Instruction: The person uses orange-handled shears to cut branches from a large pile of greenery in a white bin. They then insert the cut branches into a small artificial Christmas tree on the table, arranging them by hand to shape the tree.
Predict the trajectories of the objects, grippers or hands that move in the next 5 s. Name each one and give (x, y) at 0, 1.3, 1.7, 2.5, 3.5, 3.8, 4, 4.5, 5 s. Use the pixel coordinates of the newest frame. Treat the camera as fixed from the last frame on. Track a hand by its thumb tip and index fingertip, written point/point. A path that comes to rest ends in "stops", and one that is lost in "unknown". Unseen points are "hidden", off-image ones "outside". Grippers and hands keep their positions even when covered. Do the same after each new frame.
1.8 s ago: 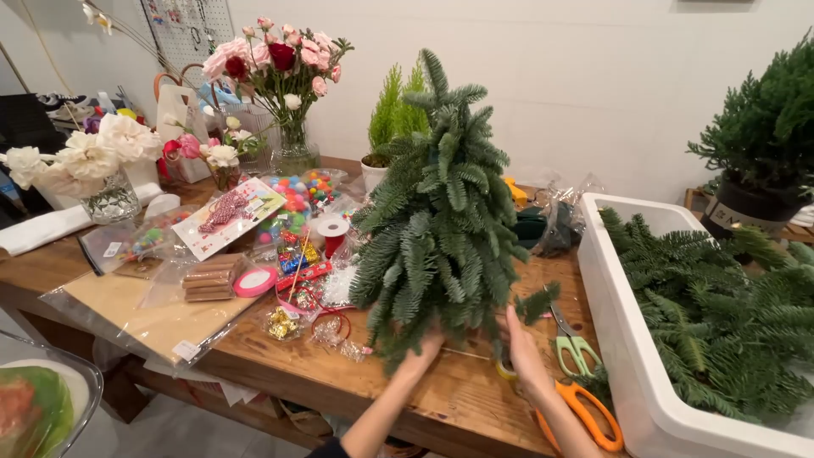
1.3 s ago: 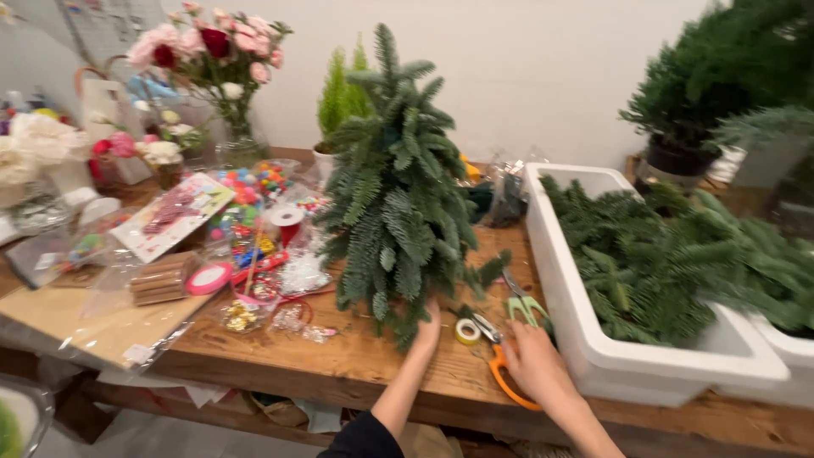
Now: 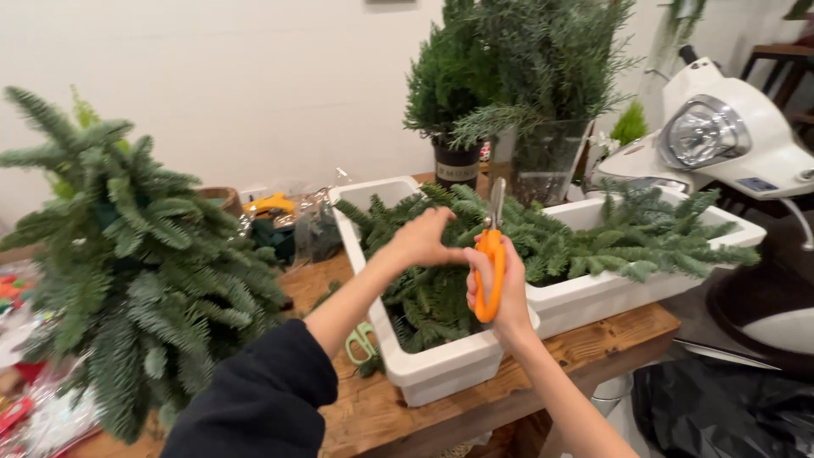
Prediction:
orange-handled shears: (490, 258) (504, 267) (485, 270) (498, 267) (540, 274) (537, 274) (541, 276) (534, 276) (530, 278)
long fir branch: hidden hidden hidden hidden hidden hidden hidden (458, 261) (416, 216)
flat green fir branch: (432, 254) (408, 229) (398, 225) (403, 240) (433, 212) (404, 225) (387, 224) (387, 224) hidden
left hand: (470, 257)/(455, 221) (416, 235)/(413, 223) (420, 226)/(397, 198) (414, 244)/(410, 233) (413, 244)/(411, 211) (423, 256)/(431, 246) (417, 262)/(419, 245) (438, 263)/(457, 240) (405, 202)/(406, 196)
right hand: (467, 250)/(473, 244) (488, 243)/(483, 262) (468, 252)/(467, 265) (486, 247)/(488, 259) (537, 249)/(525, 254) (534, 247)/(522, 253) (542, 249)/(526, 254) (534, 249)/(520, 254) (527, 249)/(516, 256)

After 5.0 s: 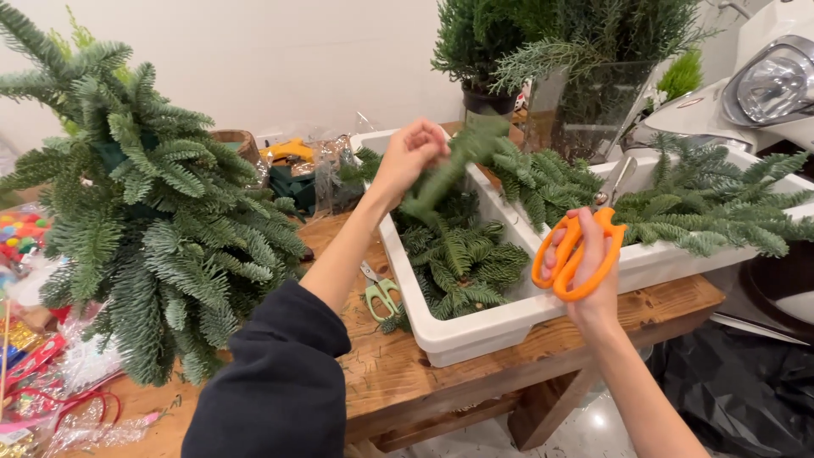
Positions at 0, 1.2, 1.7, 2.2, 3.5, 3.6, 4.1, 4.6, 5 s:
orange-handled shears: (586, 239) (591, 246) (582, 240) (488, 179) (491, 164) (492, 164) (485, 168) (486, 169) (517, 163)
forked fir branch: hidden hidden hidden hidden hidden hidden hidden (464, 176) (481, 191)
long fir branch: (455, 163) (477, 145) (464, 129) (461, 129) (442, 142) (438, 147) (443, 182) (434, 167) hidden
left hand: (444, 147)/(446, 140) (440, 207)/(481, 187) (450, 177)/(474, 163) (459, 185)/(476, 177) (469, 185)/(478, 180) (473, 176)/(480, 177) (450, 262)/(445, 265) (448, 252)/(455, 242) (473, 180)/(470, 175)
right hand: (586, 207)/(569, 214) (586, 218)/(570, 217) (564, 217)/(556, 222) (464, 165)/(478, 167) (477, 146)/(487, 152) (476, 147)/(486, 153) (470, 152)/(478, 155) (464, 150)/(475, 159) (487, 156)/(495, 153)

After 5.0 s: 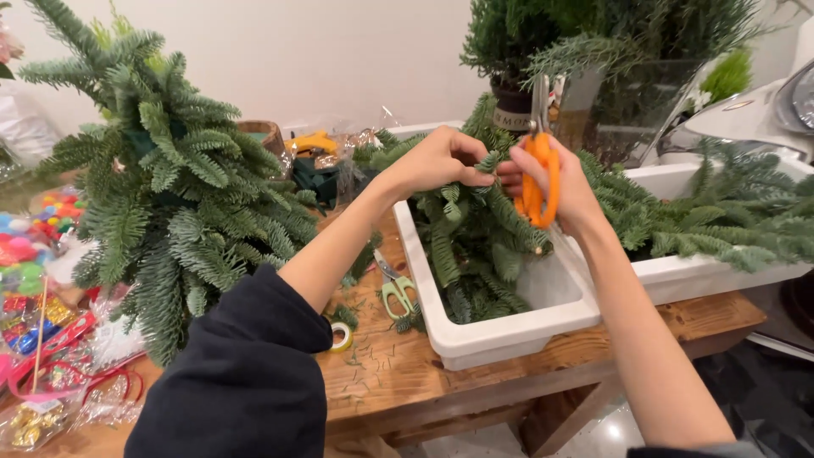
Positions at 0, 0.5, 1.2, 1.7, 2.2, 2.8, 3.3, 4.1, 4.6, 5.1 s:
orange-handled shears: (539, 163) (570, 198) (567, 206) (556, 213) (603, 205) (585, 211) (558, 204) (551, 216) stops
forked fir branch: (499, 191) (485, 171) (471, 150) (551, 163) (557, 188) (540, 211) (512, 190) (491, 208) stops
bushy fir sprig: hidden hidden hidden hidden (466, 206) (470, 98) (445, 167) hidden hidden hidden
left hand: (491, 179)/(489, 173) (491, 123)/(493, 115) (473, 43)/(472, 45) (608, 90)/(588, 88) (476, 238)/(478, 180) (448, 126)/(455, 117) (433, 256)/(435, 230) (453, 177)/(452, 173) (419, 244)/(415, 236) (422, 249)/(426, 239)
right hand: (507, 154)/(516, 151) (542, 204)/(555, 182) (528, 191)/(548, 187) (565, 149)/(550, 182) (568, 198)/(576, 176) (539, 204)/(559, 206) (519, 201)/(553, 194) (505, 222)/(540, 206) (505, 227)/(540, 214) (507, 220)/(545, 215)

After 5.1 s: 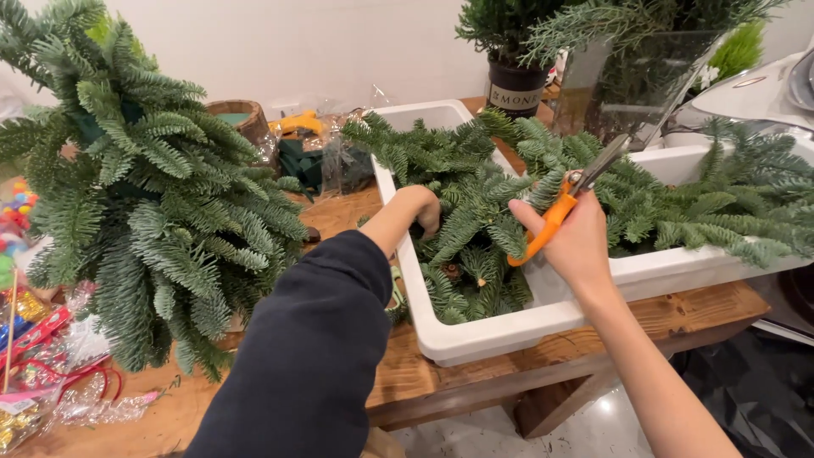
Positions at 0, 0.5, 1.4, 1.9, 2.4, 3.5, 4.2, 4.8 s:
orange-handled shears: (560, 210) (562, 209) (590, 210) (584, 204) (586, 210) (525, 234) (524, 240) (583, 226)
forked fir branch: (502, 204) (504, 208) (496, 214) (497, 218) (499, 218) (487, 237) (490, 243) (518, 232)
left hand: (422, 239)/(426, 227) (486, 150)/(477, 141) (415, 141)/(414, 139) (415, 150)/(416, 133) (477, 117)/(453, 113) (437, 261)/(437, 259) (446, 255)/(448, 253) (461, 255)/(464, 243)
right hand: (514, 212)/(556, 206) (515, 207)/(559, 204) (575, 169)/(576, 179) (570, 171)/(574, 179) (564, 172)/(570, 182) (483, 230)/(510, 235) (484, 240)/(509, 238) (541, 196)/(561, 195)

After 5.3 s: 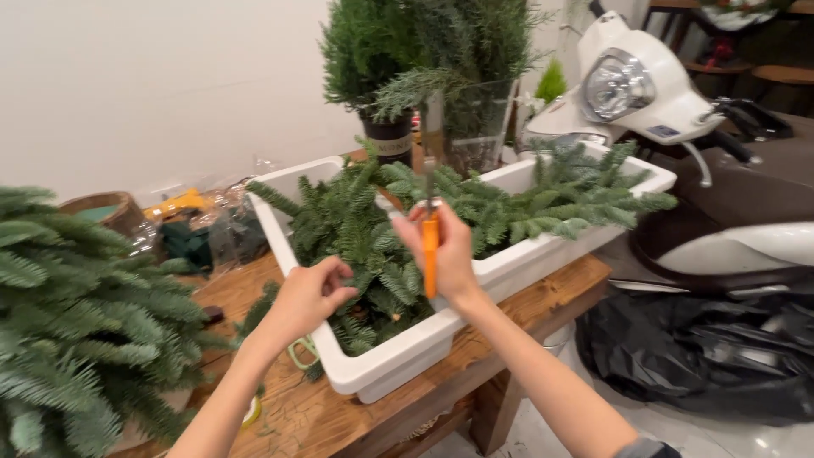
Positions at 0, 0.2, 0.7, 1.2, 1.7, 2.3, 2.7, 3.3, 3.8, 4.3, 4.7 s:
orange-handled shears: (430, 239) (453, 231) (436, 233) (435, 231) (356, 232) (373, 217) stops
forked fir branch: (388, 254) (363, 284) stops
left hand: (353, 295)/(352, 280) (355, 295)/(344, 255) (348, 218)/(330, 215) (306, 196)/(308, 197) (324, 221)/(315, 214) (344, 234)/(321, 235) (320, 208)/(314, 218) (321, 210)/(328, 207) (325, 218)/(310, 223) (322, 230)/(305, 235) (314, 254)/(297, 258)
right hand: (395, 222)/(411, 221) (425, 207)/(433, 210) (409, 212)/(415, 216) (412, 208)/(415, 215) (325, 236)/(349, 223) (356, 218)/(367, 216) (357, 211)/(364, 212) (356, 209)/(370, 209) (359, 216)/(367, 216) stops

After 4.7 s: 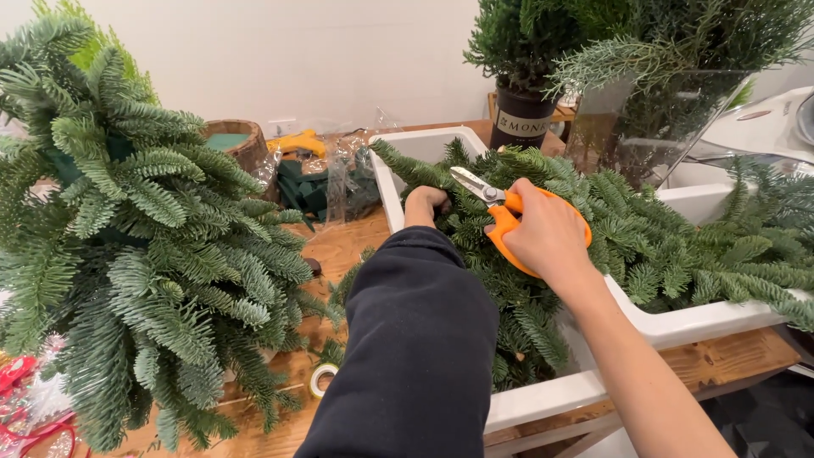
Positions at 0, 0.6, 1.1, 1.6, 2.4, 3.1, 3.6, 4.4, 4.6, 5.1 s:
orange-handled shears: (521, 216) (527, 211) (539, 208) (537, 203) (583, 200) (612, 235) (629, 264) (631, 311) (626, 305) (617, 282)
curved fir branch: hidden hidden (463, 132) (455, 138) (503, 123) (530, 186) (545, 202) (529, 249) stops
small fir sprig: hidden hidden hidden hidden hidden hidden (463, 231) (401, 188) (425, 192) (417, 190)
left hand: (424, 236)/(402, 232) (454, 184)/(431, 185) (453, 166)/(434, 149) (439, 156)/(427, 148) (494, 61)/(491, 50) (442, 194)/(432, 171) (469, 247)/(452, 241) (444, 230)/(421, 237) (450, 231)/(429, 235) (481, 254)/(464, 218)
right hand: (504, 210)/(512, 214) (506, 206)/(516, 208) (523, 200)/(533, 200) (524, 195)/(540, 200) (556, 172)/(556, 173) (570, 218)/(596, 212) (590, 242)/(617, 234) (572, 323)/(617, 318) (565, 310)/(620, 316) (573, 305)/(597, 269)

